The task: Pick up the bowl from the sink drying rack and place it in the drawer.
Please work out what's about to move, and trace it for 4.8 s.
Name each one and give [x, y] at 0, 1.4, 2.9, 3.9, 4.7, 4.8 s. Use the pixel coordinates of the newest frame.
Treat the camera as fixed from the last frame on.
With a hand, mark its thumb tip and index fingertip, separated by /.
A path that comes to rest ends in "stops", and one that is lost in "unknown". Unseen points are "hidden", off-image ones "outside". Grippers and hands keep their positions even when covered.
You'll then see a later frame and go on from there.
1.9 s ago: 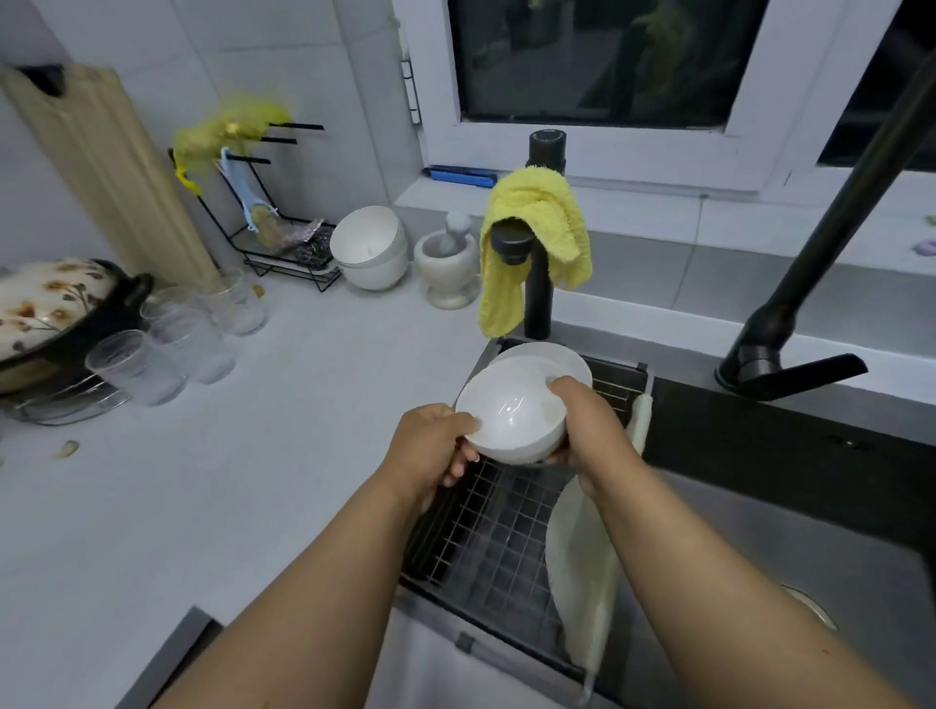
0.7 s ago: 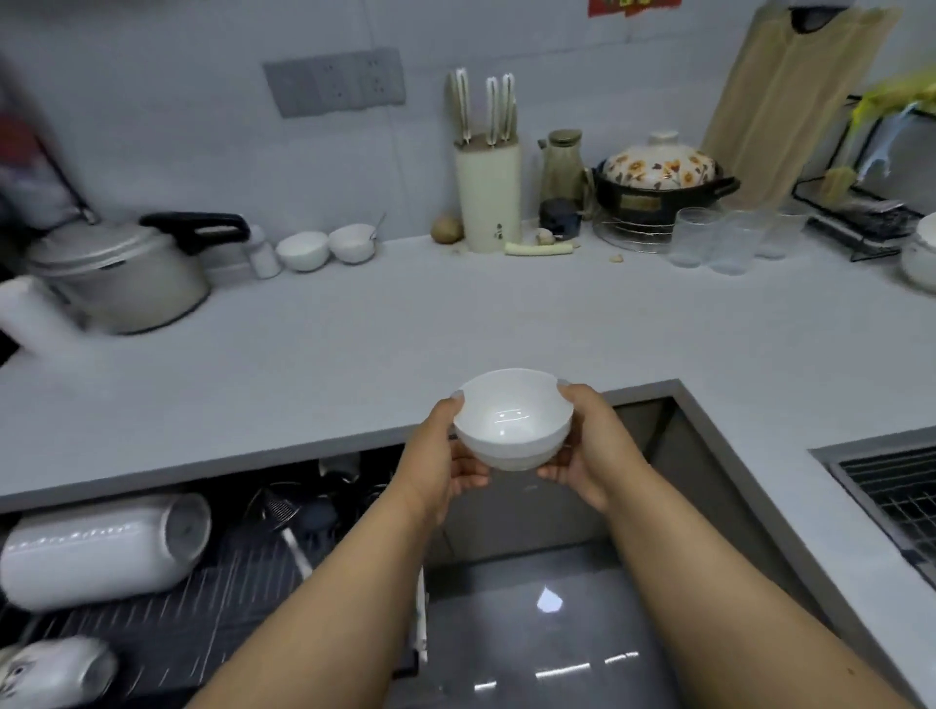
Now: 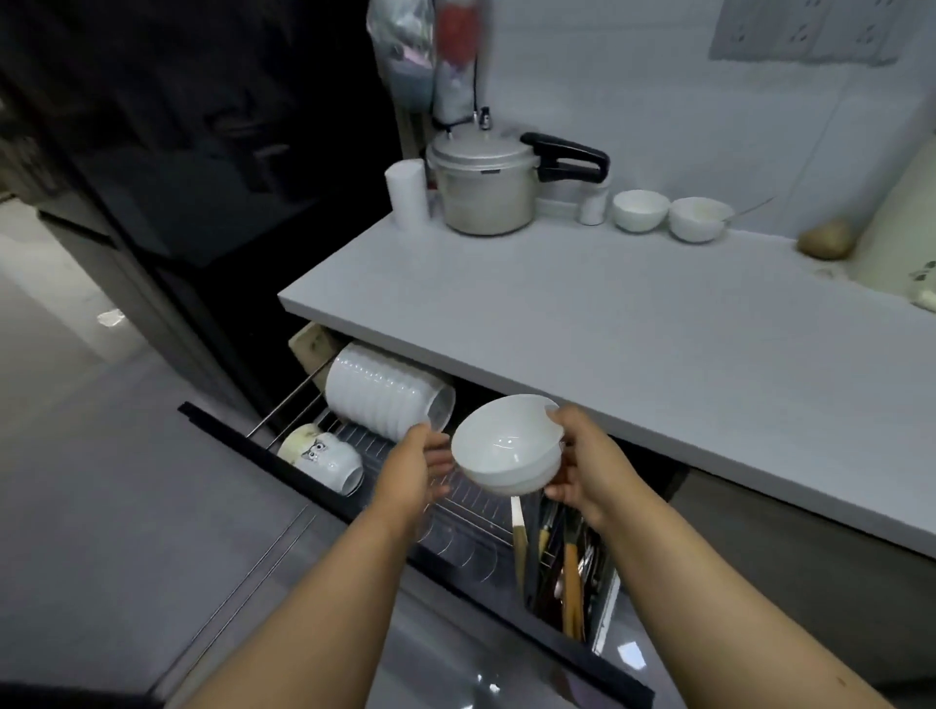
white bowl with owl print: [507, 444] [353, 471] [328, 449] hidden hidden hidden
left hand: [427, 424]/[456, 441] [318, 406]/[297, 382] [352, 391]/[360, 398] [745, 490]/[751, 508] outside outside
right hand: [548, 413]/[531, 423] [358, 467]/[393, 480] [424, 364]/[417, 384] outside/[878, 484] outside outside

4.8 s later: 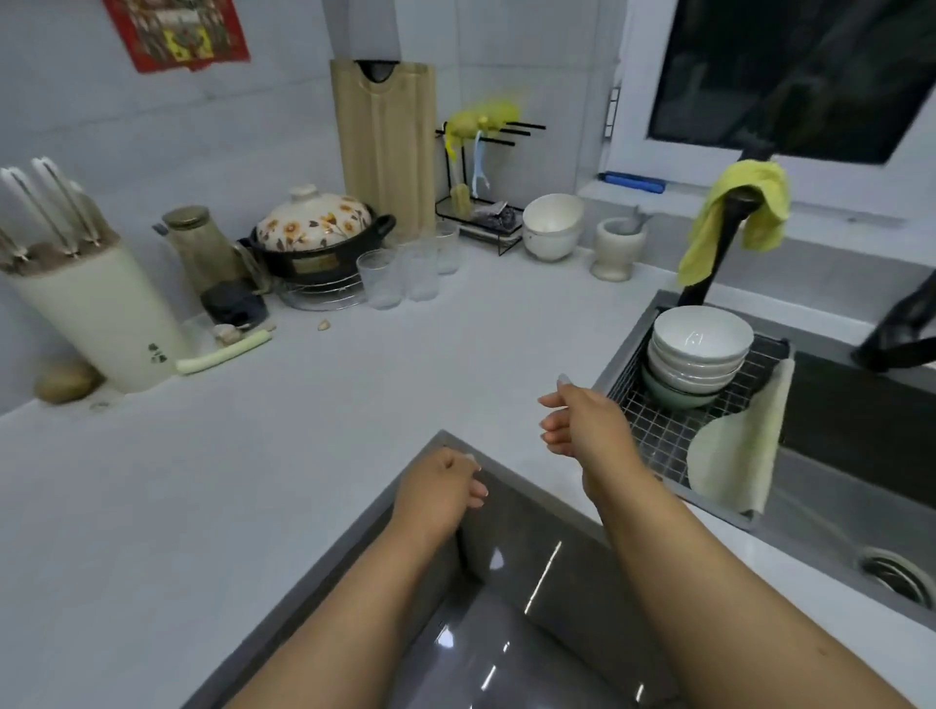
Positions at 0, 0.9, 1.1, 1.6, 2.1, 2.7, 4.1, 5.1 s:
white ceramic bowl: [702, 338] [707, 317] [706, 323] [715, 316] [685, 314] [534, 376] outside outside
left hand: [467, 459]/[478, 471] [598, 370]/[612, 379] [616, 364]/[629, 375] [640, 353]/[644, 370] [628, 316]/[639, 341] [478, 391]/[497, 389] outside unknown
right hand: [562, 378]/[542, 403] [701, 336]/[716, 333] [688, 353]/[699, 348] [699, 336]/[711, 347] [687, 343]/[698, 344] [557, 331]/[545, 353] outside outside

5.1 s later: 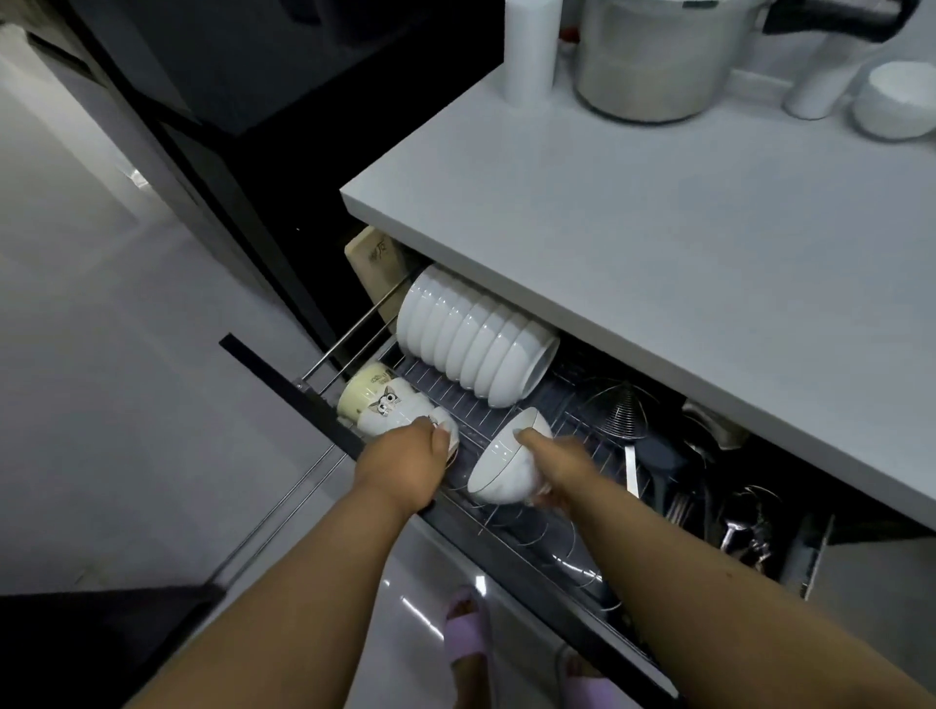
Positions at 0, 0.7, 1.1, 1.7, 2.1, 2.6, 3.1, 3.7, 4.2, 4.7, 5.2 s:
white ceramic bowl: [509, 459] [446, 459] [448, 458] [462, 458] stops
left hand: [442, 420]/[429, 441] [417, 390]/[405, 390] [418, 390]/[405, 385] [424, 385]/[417, 405] [543, 381]/[555, 399] outside outside unknown
right hand: [507, 427]/[530, 448] [430, 432]/[483, 449] [442, 419]/[484, 445] [488, 353]/[479, 383] [659, 321]/[619, 344] outside unknown

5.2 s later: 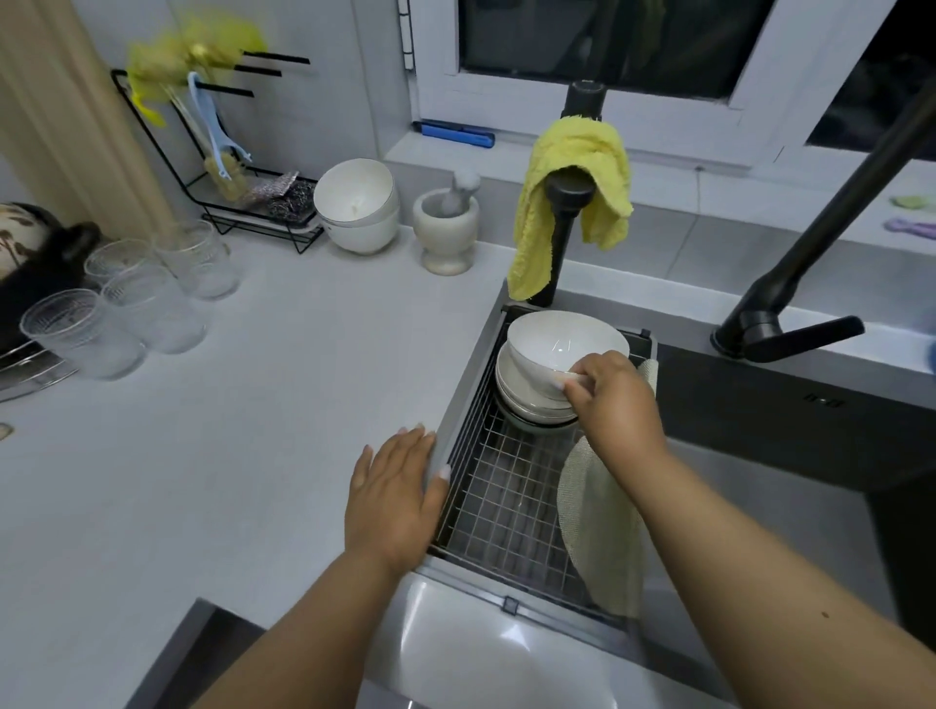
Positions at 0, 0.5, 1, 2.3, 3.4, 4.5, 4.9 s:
white ceramic bowl: [565, 352] [484, 414] [371, 510] hidden hidden hidden hidden
left hand: [441, 469]/[432, 426] [426, 393]/[459, 405] [294, 533]/[335, 511] unknown
right hand: [567, 376]/[576, 380] [505, 454]/[528, 445] [433, 454]/[439, 456] unknown

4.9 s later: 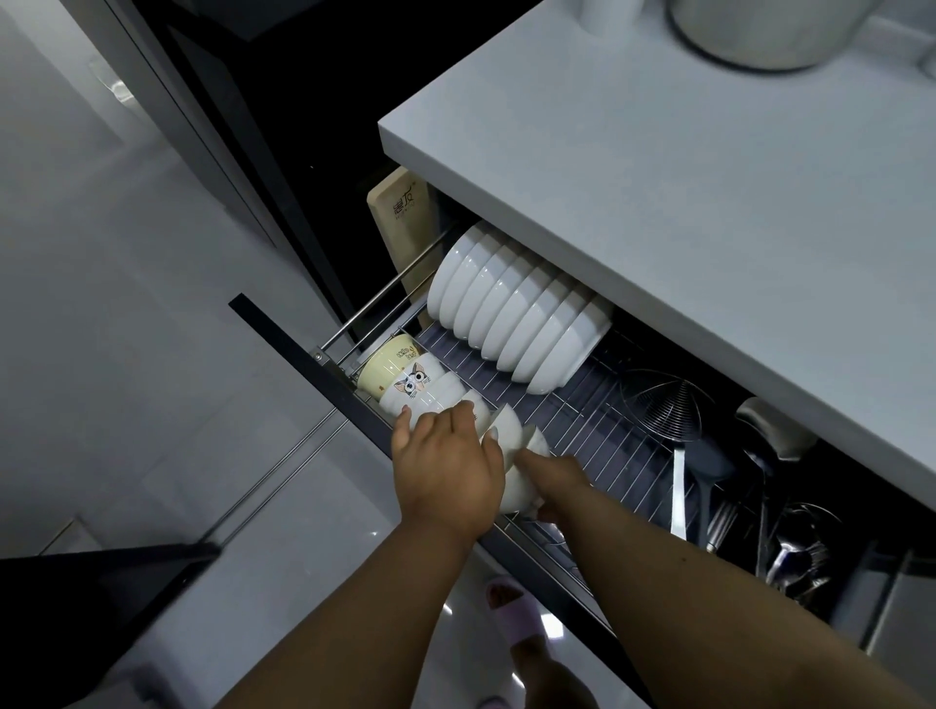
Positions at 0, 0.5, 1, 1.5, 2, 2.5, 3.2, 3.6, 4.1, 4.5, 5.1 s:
left hand: [488, 433]/[468, 418] [487, 433]/[467, 429] [501, 420]/[485, 410] [641, 535]/[640, 515] outside outside unknown
right hand: [508, 453]/[537, 459] [523, 420]/[527, 443] [605, 405]/[593, 426] [812, 478]/[773, 506] outside unknown

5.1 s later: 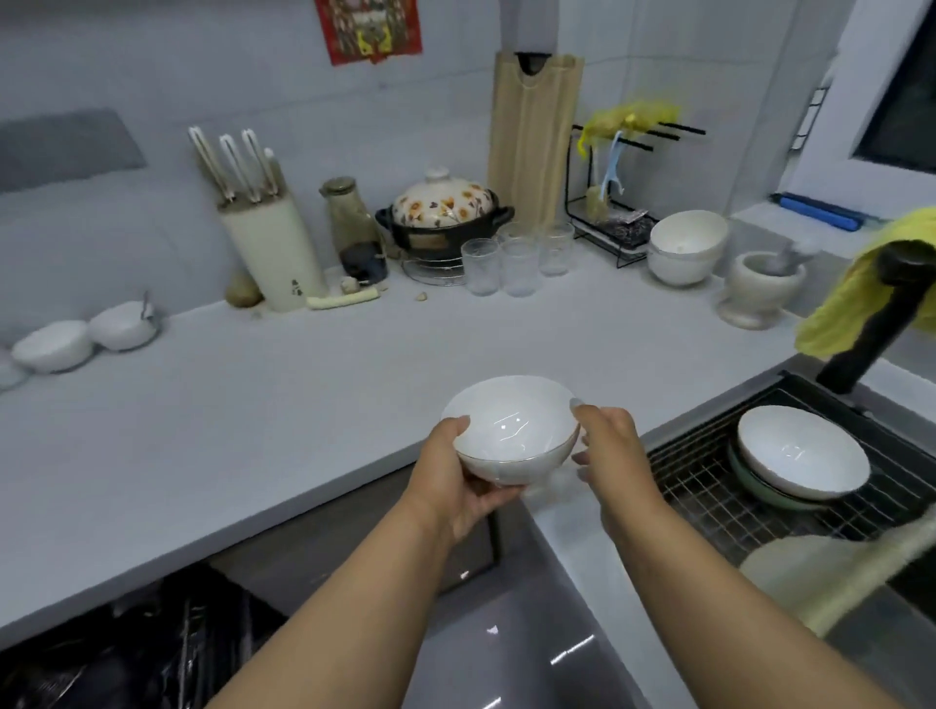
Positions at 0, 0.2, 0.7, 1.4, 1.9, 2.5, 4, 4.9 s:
white ceramic bowl: [510, 428] [413, 453] outside outside outside outside outside hidden
left hand: [477, 423]/[492, 427] [369, 450]/[393, 452] outside outside outside outside outside [183, 665]/outside
right hand: [574, 398]/[577, 415] [468, 416]/[462, 433] [43, 661]/[37, 690] outside outside outside outside [260, 581]/[242, 613]

